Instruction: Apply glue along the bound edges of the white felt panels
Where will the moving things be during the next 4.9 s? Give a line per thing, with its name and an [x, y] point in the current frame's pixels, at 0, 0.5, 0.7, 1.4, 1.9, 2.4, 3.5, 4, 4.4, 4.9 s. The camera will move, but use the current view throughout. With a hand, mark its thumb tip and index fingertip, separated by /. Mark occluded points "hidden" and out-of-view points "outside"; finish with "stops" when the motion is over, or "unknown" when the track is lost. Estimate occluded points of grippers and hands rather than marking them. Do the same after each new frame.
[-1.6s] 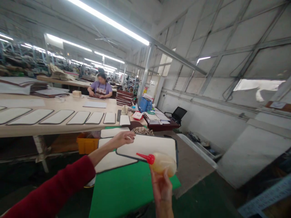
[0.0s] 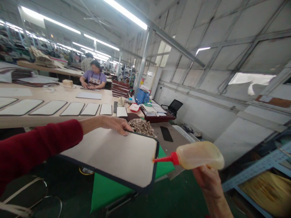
glue squeeze bottle with red nozzle: [198, 156] [201, 163] [202, 165] [202, 170] [201, 173] [198, 172] [181, 166] [180, 167] [182, 168] [180, 173]
white felt panel with dark binding: [114, 154] [114, 155] [114, 154] [109, 150] [108, 153] [108, 160] [114, 164] [119, 163] [125, 159] [129, 151]
left hand: [130, 137]/[135, 141] [130, 137]/[135, 140] [130, 137]/[135, 140] [127, 134]/[133, 136] [125, 136]/[131, 137] [124, 139]/[130, 141] [127, 138]/[130, 140] [130, 136]/[131, 139] [133, 134]/[132, 137] [135, 130]/[134, 132]
right hand: [200, 162]/[198, 150] [202, 168]/[200, 152] [203, 172]/[200, 151] [202, 176]/[206, 159] [196, 179]/[209, 169] [195, 176]/[205, 168] [178, 170]/[189, 161] [179, 172]/[189, 159] [179, 174]/[188, 161] [177, 180]/[182, 168]

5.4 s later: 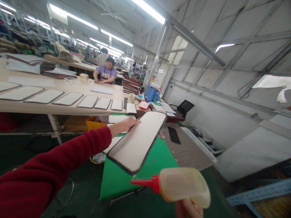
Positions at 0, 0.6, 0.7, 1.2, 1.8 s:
glue squeeze bottle with red nozzle: [183, 185] [181, 145] [179, 145] [168, 143] [151, 134]
white felt panel with dark binding: [139, 140] [133, 154] [132, 153] [127, 147] [117, 141]
left hand: [144, 124]/[141, 125] [142, 129]/[144, 130] [139, 132]/[144, 130] [133, 130]/[138, 126] [122, 125]/[130, 121]
right hand: [188, 188]/[190, 173] [179, 147]/[190, 143] [178, 147]/[188, 143] [164, 146]/[176, 144] [147, 138]/[158, 136]

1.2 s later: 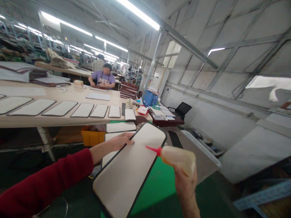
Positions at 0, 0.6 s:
glue squeeze bottle with red nozzle: [177, 158] [157, 148]
white felt panel with dark binding: [130, 168] [119, 161]
left hand: [136, 145]/[141, 140] [124, 141]/[132, 134]
right hand: [174, 164]/[185, 158] [154, 154]/[164, 149]

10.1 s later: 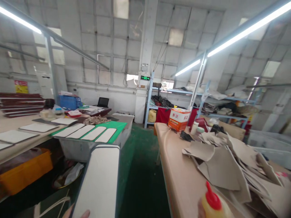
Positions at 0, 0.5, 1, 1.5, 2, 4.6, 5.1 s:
glue squeeze bottle with red nozzle: hidden [175, 137] [176, 125] [179, 123] [179, 122] hidden [159, 105]
white felt panel with dark binding: hidden hidden [152, 129] [164, 130] [166, 131] [142, 108] [141, 108]
white felt panel with dark binding: hidden hidden [153, 127] [166, 130] [167, 132] [152, 106] [152, 106]

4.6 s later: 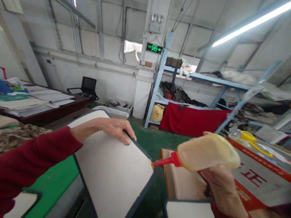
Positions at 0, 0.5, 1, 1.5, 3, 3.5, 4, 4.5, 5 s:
glue squeeze bottle with red nozzle: hidden [204, 150] [199, 150] [198, 150] [197, 160] [198, 158] [192, 153] [187, 148] [182, 151]
white felt panel with dark binding: [114, 170] [113, 163] [112, 163] [112, 164] [107, 155] [112, 160] [118, 162] [114, 165] [115, 168]
left hand: [129, 145]/[135, 146] [126, 140]/[130, 142] [125, 138]/[129, 141] [126, 139]/[129, 142] [124, 137]/[128, 139] [130, 134]/[128, 136] [132, 132]/[129, 136] [128, 133]/[126, 136] [127, 131]/[124, 135]

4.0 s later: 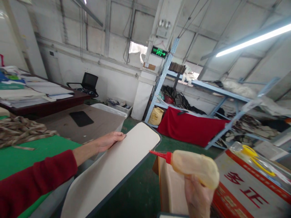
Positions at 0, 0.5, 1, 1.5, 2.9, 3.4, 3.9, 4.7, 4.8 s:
glue squeeze bottle with red nozzle: [193, 167] [188, 161] [183, 163] [182, 165] [184, 174] [185, 177] [186, 186] [174, 187] [164, 185]
white felt panel with dark binding: [111, 170] [106, 173] [107, 176] [114, 171] [126, 147] [124, 140] [125, 139] [127, 137] [127, 137]
left hand: [129, 137]/[126, 140] [125, 137]/[123, 140] [124, 135]/[121, 138] [127, 133]/[125, 135] [127, 123]/[132, 125] [120, 121]/[123, 122] [119, 122]/[121, 123] [117, 124]/[119, 124] [115, 123]/[117, 123]
right hand: [191, 170]/[204, 158] [185, 166]/[198, 153] [180, 167]/[192, 152] [180, 169]/[191, 152] [180, 180]/[185, 158] [179, 182]/[187, 164] [176, 192]/[191, 178] [165, 195]/[187, 183] [164, 190]/[182, 178]

